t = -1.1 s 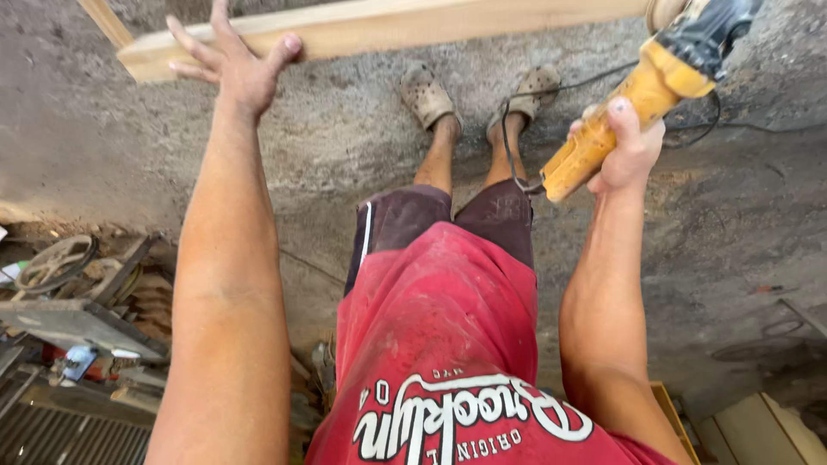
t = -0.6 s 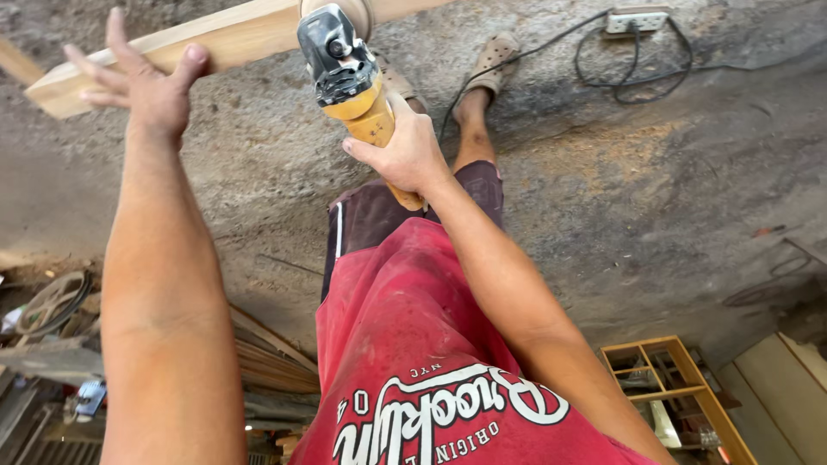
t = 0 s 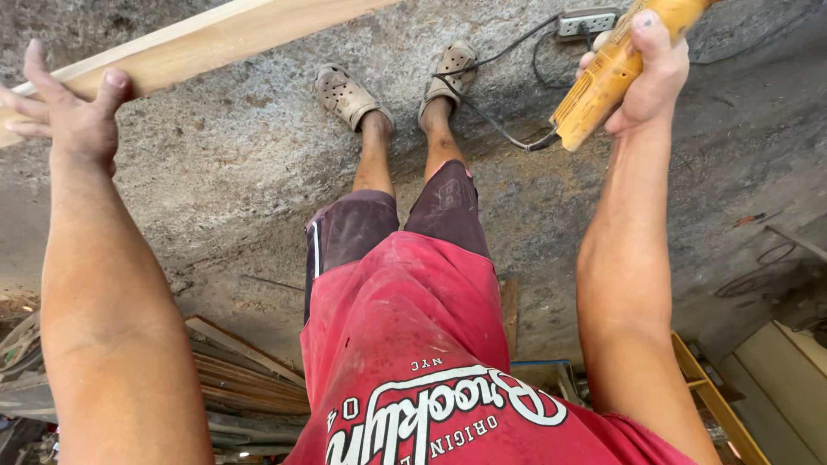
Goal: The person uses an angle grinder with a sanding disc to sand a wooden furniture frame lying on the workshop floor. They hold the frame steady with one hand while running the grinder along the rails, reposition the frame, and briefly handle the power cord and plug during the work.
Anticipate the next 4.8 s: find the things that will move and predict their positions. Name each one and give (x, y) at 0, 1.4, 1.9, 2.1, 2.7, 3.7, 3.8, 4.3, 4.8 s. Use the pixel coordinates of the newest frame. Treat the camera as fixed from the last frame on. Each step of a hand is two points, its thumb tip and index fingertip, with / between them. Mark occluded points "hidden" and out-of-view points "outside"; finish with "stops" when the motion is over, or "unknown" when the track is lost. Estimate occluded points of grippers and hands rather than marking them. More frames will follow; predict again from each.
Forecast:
yellow angle grinder with sanding disc: (650, 28) (260, 124) (221, 115) (162, 140) (172, 133) (327, 97) (357, 91) (479, 43) (175, 104)
left hand: (125, 90)/(27, 43) (18, 112)/(34, 118) (224, 174)/(249, 150) (171, 171)/(220, 158) (172, 159)/(234, 159) (334, 117)/(364, 135) (365, 108)/(389, 131) (470, 77)/(474, 111) (190, 133)/(239, 126)
right hand: (635, 27)/(622, 20) (267, 168)/(272, 131) (229, 165)/(238, 139) (169, 182)/(181, 150) (169, 179)/(187, 147) (326, 137)/(336, 114) (357, 130)/(364, 106) (458, 93)/(457, 84) (186, 155)/(190, 126)

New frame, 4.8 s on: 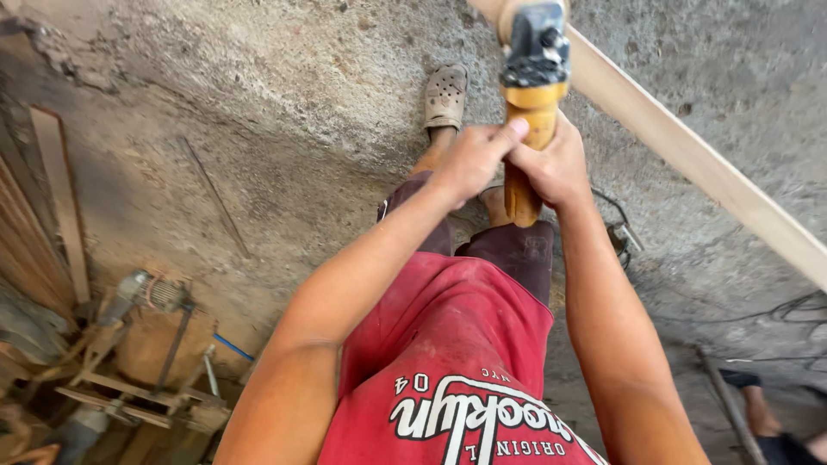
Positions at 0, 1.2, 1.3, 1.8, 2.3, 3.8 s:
yellow angle grinder with sanding disc: (532, 98) (664, 230) (685, 244) (769, 310) (716, 276) (479, 90)
left hand: (519, 125)/(525, 143) (653, 246)/(626, 249) (673, 258)/(640, 260) (553, 57)/outside (545, 46)/(503, 6) (348, 64)/(332, 42)
right hand: (507, 137)/(517, 116) (642, 252)/(647, 235) (659, 262)/(663, 247) (734, 309)/(725, 297) (693, 283)/(693, 271) (461, 124)/(489, 104)

